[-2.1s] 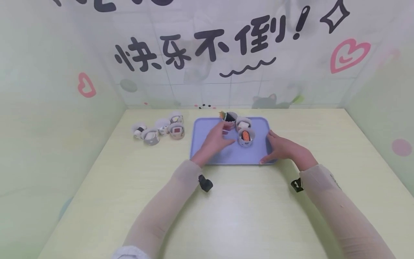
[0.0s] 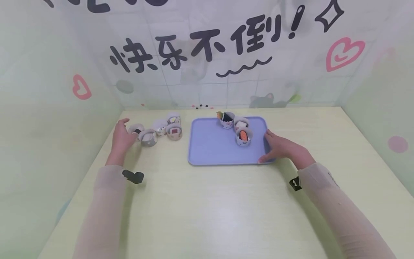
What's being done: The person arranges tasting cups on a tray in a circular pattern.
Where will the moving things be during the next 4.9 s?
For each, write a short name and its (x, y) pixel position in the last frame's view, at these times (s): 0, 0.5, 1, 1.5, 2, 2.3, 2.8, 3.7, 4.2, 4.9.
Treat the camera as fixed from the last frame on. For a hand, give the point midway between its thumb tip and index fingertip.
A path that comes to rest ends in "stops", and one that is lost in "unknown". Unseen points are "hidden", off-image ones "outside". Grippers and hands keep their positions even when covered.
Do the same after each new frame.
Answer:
paper cup with seaweed-banded white sushi: (137, 132) (137, 132) (136, 131) (133, 130) (131, 123) (135, 120) (145, 117) (167, 121) (179, 125) (198, 130)
left hand: (125, 126) (125, 129) (128, 132) (125, 129) (123, 122) (127, 118) (137, 117) (159, 119) (171, 122) (189, 128)

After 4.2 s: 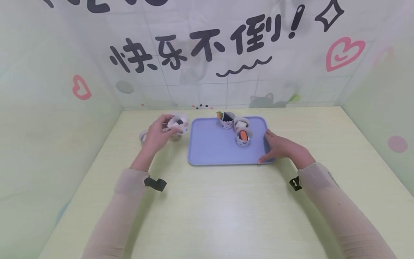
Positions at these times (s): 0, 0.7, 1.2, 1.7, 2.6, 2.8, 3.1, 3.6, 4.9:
paper cup with seaweed-banded white sushi: (179, 124) (198, 130) (209, 134) (219, 138) (232, 144) (234, 145) (237, 146) (239, 147) (239, 149)
left hand: (171, 122) (189, 128) (202, 132) (211, 136) (225, 142) (226, 142) (229, 143) (231, 144) (232, 146)

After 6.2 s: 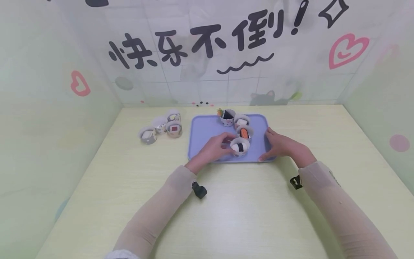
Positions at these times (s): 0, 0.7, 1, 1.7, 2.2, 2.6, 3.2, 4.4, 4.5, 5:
paper cup with white dumpling-like sushi: (148, 135) (148, 135) (148, 135) (148, 134) (149, 136) (153, 138) (173, 140) (211, 147) (214, 148) (221, 151)
left hand: (229, 144) (203, 133) (182, 128) (141, 132) (143, 136) (148, 138) (167, 138) (207, 147) (210, 148) (216, 151)

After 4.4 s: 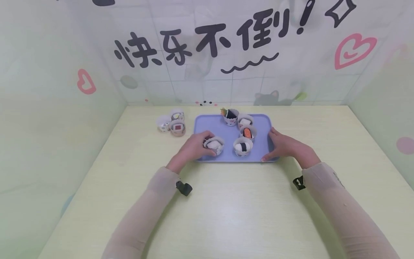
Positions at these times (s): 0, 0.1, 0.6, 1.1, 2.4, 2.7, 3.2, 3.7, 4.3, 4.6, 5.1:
paper cup with white dumpling-like sushi: (214, 146) (217, 148) (224, 150) stops
left hand: (210, 146) (213, 148) (219, 150) (219, 148) (164, 108) (157, 109) (156, 118) (157, 119) (155, 120) (153, 120) (151, 117)

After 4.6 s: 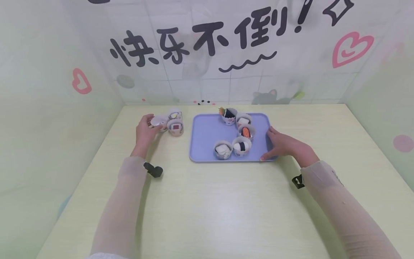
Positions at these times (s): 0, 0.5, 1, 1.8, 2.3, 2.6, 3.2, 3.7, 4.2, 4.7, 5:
white paper cup with small white piece: (159, 123) (157, 121) (158, 117) (170, 114) (177, 119) (183, 120) (192, 125) (199, 129) (205, 133) (208, 137) (209, 138)
left hand: (151, 120) (149, 117) (150, 114) (161, 112) (169, 115) (175, 117) (185, 122) (192, 125) (197, 130) (200, 134) (202, 136)

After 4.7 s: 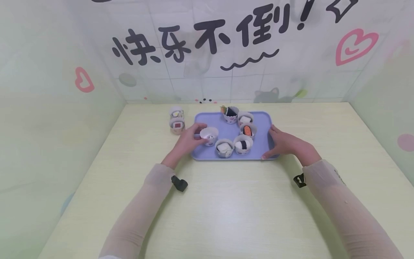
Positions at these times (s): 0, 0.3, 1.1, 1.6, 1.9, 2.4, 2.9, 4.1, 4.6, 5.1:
paper cup with red square sushi: (177, 126) (177, 126) (177, 126) (177, 126) (177, 126) (177, 126) (178, 126) (184, 120) (200, 121) (206, 126)
left hand: (202, 133) (203, 134) (203, 135) (198, 130) (192, 125) (180, 118) (170, 117) (176, 117) (191, 120) (197, 125)

